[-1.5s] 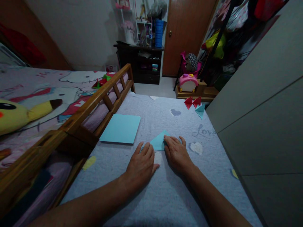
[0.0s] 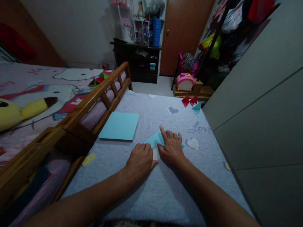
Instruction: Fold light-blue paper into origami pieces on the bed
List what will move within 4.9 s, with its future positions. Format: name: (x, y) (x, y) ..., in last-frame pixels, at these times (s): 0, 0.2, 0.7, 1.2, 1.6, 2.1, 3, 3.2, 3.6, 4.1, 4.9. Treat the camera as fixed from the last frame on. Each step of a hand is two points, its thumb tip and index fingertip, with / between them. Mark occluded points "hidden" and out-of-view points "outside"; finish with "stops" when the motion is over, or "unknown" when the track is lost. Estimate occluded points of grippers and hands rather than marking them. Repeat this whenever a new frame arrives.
folded light-blue origami paper: (157, 139) (161, 138) (163, 138) (163, 139) (164, 138) (163, 140) (164, 134) (165, 133) (166, 132) (167, 134) (161, 142)
left hand: (157, 160)/(150, 153) (156, 160)/(149, 155) (155, 160)/(148, 155) (151, 151)/(144, 154) (155, 148)/(155, 134) (154, 148)/(156, 132) (154, 144)/(155, 133) (154, 144)/(156, 136) (152, 141)/(154, 141) (149, 138)/(147, 135) (155, 139)/(151, 134)
right hand: (159, 143)/(161, 127) (167, 144)/(169, 128) (182, 145)/(184, 131) (189, 144)/(187, 132) (177, 144)/(177, 141) (178, 143)/(178, 143) (181, 137)/(181, 134) (181, 137)/(180, 134) (181, 139)/(180, 133) (181, 141)/(180, 142) (173, 145)/(169, 138)

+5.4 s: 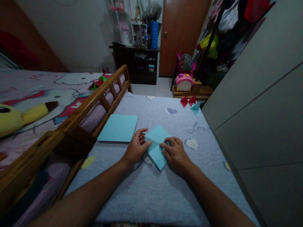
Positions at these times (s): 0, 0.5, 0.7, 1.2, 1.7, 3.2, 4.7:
folded light-blue origami paper: (158, 145) (159, 145) (160, 145) (160, 144) (160, 146) (162, 154) (160, 158)
left hand: (153, 141)/(148, 131) (151, 144)/(150, 132) (150, 143)/(150, 135) (150, 141)/(150, 138) (151, 142)/(151, 136) (161, 146)/(161, 146) (161, 146)/(161, 147)
right hand: (163, 150)/(158, 147) (177, 145)/(176, 136) (177, 146)/(174, 137) (177, 145)/(173, 140) (170, 149)/(167, 138) (168, 147)/(168, 148) (166, 149)/(165, 145)

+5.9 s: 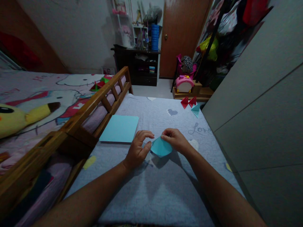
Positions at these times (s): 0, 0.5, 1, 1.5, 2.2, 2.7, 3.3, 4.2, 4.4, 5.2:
left hand: (150, 142)/(154, 139) (157, 149)/(156, 145) (162, 161)/(159, 166) (161, 159)/(160, 161) (161, 161)/(163, 160) (160, 161)/(164, 157) (160, 161)/(165, 156) (161, 156)/(163, 155) (162, 157)/(163, 156) (162, 159)/(165, 156)

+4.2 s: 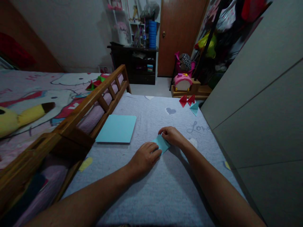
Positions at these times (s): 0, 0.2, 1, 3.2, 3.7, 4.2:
left hand: (159, 155)/(161, 154) (160, 156)/(162, 156) (160, 159)/(163, 155) (157, 162)/(160, 162) (153, 157)/(157, 156) (148, 151)/(150, 149)
right hand: (163, 135)/(158, 135) (163, 135)/(158, 136) (163, 135)/(159, 134) (174, 154)/(170, 148) (162, 163)/(156, 158) (162, 164)/(157, 160)

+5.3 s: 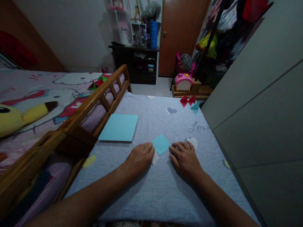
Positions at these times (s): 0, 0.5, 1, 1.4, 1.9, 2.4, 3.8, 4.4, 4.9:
folded light-blue origami paper: (161, 144) (161, 143) (160, 145) (159, 142) (158, 139) (158, 140) (160, 145) stops
left hand: (150, 153)/(154, 153) (158, 149)/(155, 137) (158, 152)/(157, 140) (158, 148)/(157, 141) (158, 144)/(156, 143) (157, 146)/(157, 145) (156, 148)/(158, 141) (156, 146)/(159, 144) (156, 145)/(158, 146)
right hand: (171, 155)/(168, 149) (168, 147)/(172, 143) (168, 147)/(169, 145) (167, 144)/(168, 143) (168, 141)/(170, 142) (170, 141)/(167, 142) (167, 144)/(165, 144) (166, 140)/(167, 143) (166, 143)/(170, 143)

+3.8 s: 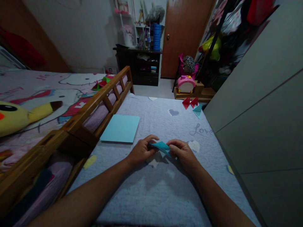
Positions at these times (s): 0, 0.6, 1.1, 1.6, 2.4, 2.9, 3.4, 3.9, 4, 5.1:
left hand: (158, 150)/(159, 143) (158, 148)/(160, 146) (158, 147)/(160, 149) (157, 147)/(156, 136) (155, 146)/(156, 138) (155, 148)/(159, 143) (157, 149)/(160, 149) (158, 148)/(160, 149) (158, 149)/(160, 149) (157, 150)/(163, 149)
right hand: (169, 146)/(166, 147) (168, 143)/(168, 145) (168, 145)/(172, 146) (169, 144)/(171, 144) (169, 147)/(167, 145) (169, 147)/(165, 144) (168, 145)/(172, 142) (168, 145)/(169, 146) (169, 146)/(168, 146) (168, 147)/(165, 144)

